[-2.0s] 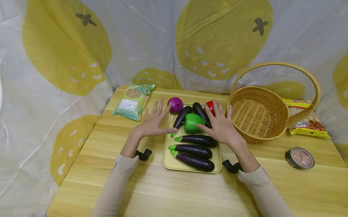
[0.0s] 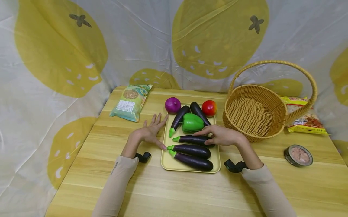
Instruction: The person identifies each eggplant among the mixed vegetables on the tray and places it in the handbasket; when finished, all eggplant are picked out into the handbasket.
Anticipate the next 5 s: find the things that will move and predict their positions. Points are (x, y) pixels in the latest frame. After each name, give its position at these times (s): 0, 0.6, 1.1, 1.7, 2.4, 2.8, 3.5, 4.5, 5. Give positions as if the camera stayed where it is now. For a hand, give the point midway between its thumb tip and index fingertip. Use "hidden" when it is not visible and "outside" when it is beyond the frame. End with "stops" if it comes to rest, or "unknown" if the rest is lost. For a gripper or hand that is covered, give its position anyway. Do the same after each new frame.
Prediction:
dark purple eggplant with green stem: (195, 140) (200, 137) (230, 110) (257, 104) (257, 103) (254, 108) stops
right hand: (195, 140) (201, 136) (233, 112) (256, 103) (257, 101) (254, 107) (253, 104) (190, 142) (184, 148)

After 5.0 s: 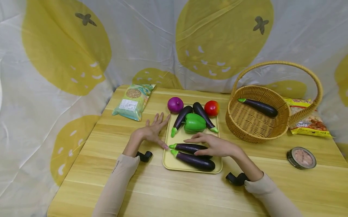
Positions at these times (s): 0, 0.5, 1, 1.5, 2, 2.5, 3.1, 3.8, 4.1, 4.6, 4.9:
dark purple eggplant with green stem: (192, 148) (192, 148) (193, 149) (209, 133) (246, 110) (260, 105) (256, 108) (255, 111) stops
right hand: (186, 148) (186, 149) (188, 149) (207, 133) (243, 109) (256, 101) (252, 106) (251, 109) (250, 110) (251, 105) (234, 108)

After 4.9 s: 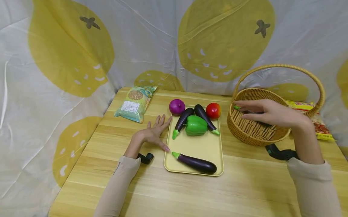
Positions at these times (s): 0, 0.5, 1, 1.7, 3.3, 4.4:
dark purple eggplant with green stem: (196, 163) (196, 163) (196, 163) (193, 163) (255, 113) (254, 117)
right hand: (235, 110) (191, 155) (189, 163) (189, 165) (253, 111) (251, 116)

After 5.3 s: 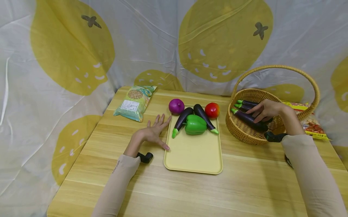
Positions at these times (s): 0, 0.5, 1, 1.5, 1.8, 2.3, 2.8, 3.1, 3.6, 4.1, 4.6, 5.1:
dark purple eggplant with green stem: (204, 118) (204, 118) (204, 118) (204, 118) (204, 118) (204, 118) (204, 117) (204, 117) (204, 118) (204, 117) (209, 109) (233, 106)
right hand: (247, 118) (247, 117) (241, 100) (208, 108) (202, 114) (200, 112) (199, 112) (198, 113) (198, 114) (198, 112) (206, 105) (228, 101)

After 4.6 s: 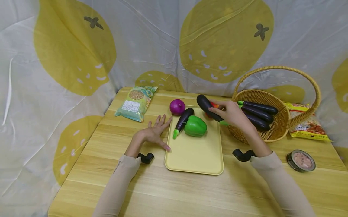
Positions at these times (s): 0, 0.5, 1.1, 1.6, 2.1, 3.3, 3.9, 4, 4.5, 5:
dark purple eggplant with green stem: (210, 110) (234, 107) (257, 118) (254, 119) (250, 120) (249, 121) stops
right hand: (207, 105) (229, 101) (250, 112) (246, 114) (242, 116) (243, 118) (242, 119) (242, 118) (229, 112) (182, 119)

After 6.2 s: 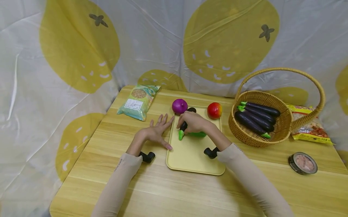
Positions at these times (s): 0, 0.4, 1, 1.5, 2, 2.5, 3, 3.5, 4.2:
dark purple eggplant with green stem: (185, 122) (186, 123) (185, 123) (186, 115) (225, 104) (258, 114) (257, 120) stops
right hand: (177, 131) (176, 132) (173, 133) (173, 120) (209, 102) (243, 107) (242, 112) (243, 113) (237, 114)

